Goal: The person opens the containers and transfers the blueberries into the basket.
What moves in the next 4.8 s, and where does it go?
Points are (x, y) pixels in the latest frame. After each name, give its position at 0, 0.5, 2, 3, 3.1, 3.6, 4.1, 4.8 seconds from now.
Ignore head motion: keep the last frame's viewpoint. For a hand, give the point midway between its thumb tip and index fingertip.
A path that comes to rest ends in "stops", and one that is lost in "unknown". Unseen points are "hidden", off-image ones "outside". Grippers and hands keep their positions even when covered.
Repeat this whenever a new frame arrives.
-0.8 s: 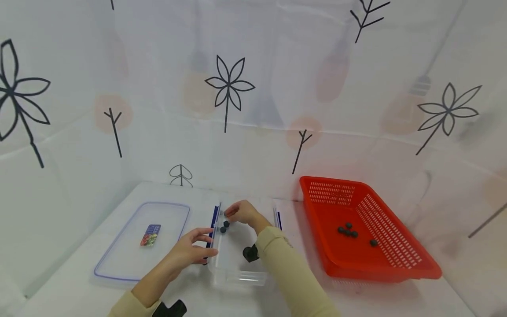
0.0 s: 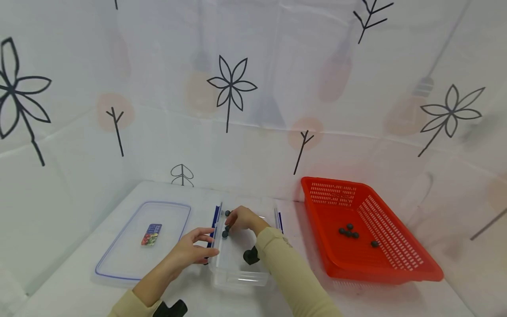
blueberry: (227, 228) (228, 210) (292, 197) (352, 203) (354, 204) (355, 206) (356, 217) (364, 250)
right hand: (235, 229) (233, 211) (300, 198) (360, 204) (361, 205) (364, 209) (364, 219) (361, 207)

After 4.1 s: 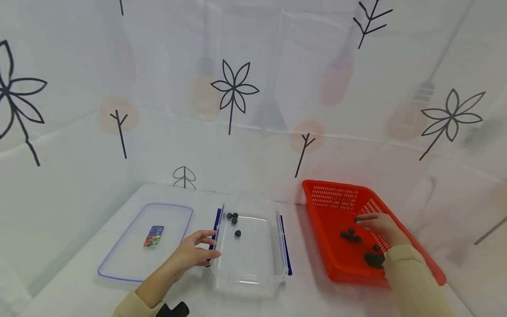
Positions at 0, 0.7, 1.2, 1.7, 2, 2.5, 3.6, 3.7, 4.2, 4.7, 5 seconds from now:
blueberry: (357, 219) (366, 253) hidden hidden hidden hidden hidden hidden hidden hidden hidden
right hand: (366, 222) (363, 210) (345, 205) (326, 203) (313, 203) (288, 203) (254, 204) (251, 204) (240, 210) (246, 230) (245, 234)

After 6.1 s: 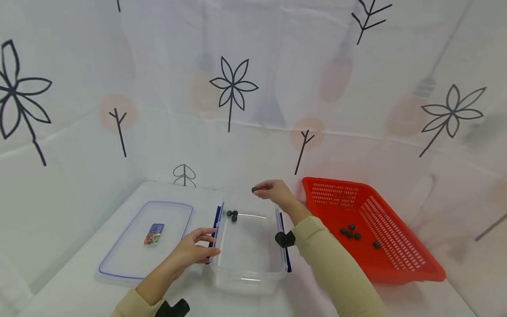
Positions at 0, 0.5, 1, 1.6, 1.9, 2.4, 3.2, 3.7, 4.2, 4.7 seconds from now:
blueberry: (254, 189) (289, 182) (326, 188) (352, 202) (357, 211) (330, 214) stops
right hand: (261, 192) (296, 184) (333, 189) (362, 207) (369, 216) (373, 216) (346, 198) (316, 196) (289, 197) (265, 200)

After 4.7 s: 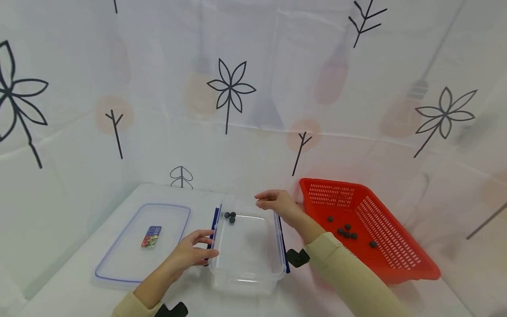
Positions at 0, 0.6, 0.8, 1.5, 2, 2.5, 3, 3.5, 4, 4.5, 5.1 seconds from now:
blueberry: (232, 220) (232, 220) (232, 220) (232, 220) (232, 220) (223, 222) (229, 202) (247, 198) (283, 209) (329, 205) (349, 205)
right hand: (263, 201) (247, 200) (244, 198) (237, 213) (238, 224) (232, 226) (237, 204) (255, 201) (290, 212) (336, 207) (356, 209)

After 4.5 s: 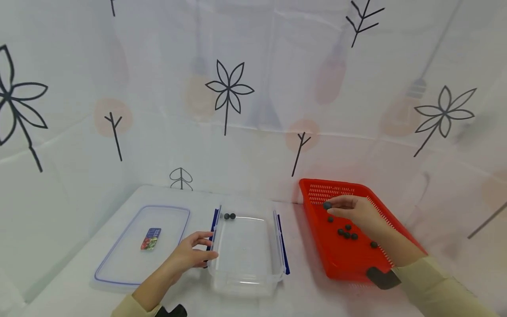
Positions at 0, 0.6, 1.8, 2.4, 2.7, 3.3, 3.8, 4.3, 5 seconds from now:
blueberry: (327, 205) (349, 205) (334, 223) stops
right hand: (335, 208) (356, 209) (357, 206) (330, 204) (313, 203) (283, 200) (259, 199) (242, 195) (239, 209)

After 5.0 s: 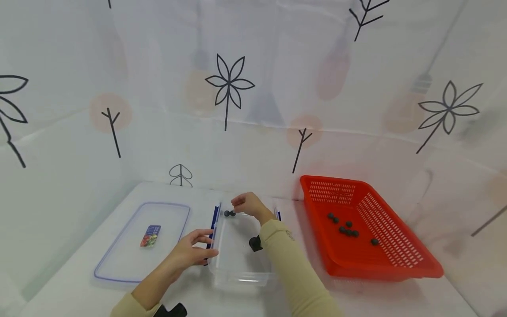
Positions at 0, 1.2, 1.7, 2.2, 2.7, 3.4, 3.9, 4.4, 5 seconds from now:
blueberry: (233, 213) (227, 226) (225, 210) (247, 186) (283, 177) (328, 189) (349, 203) (355, 220) hidden
right hand: (240, 207) (235, 227) (233, 212) (255, 188) (291, 179) (336, 191) (357, 205) (370, 218) (355, 198)

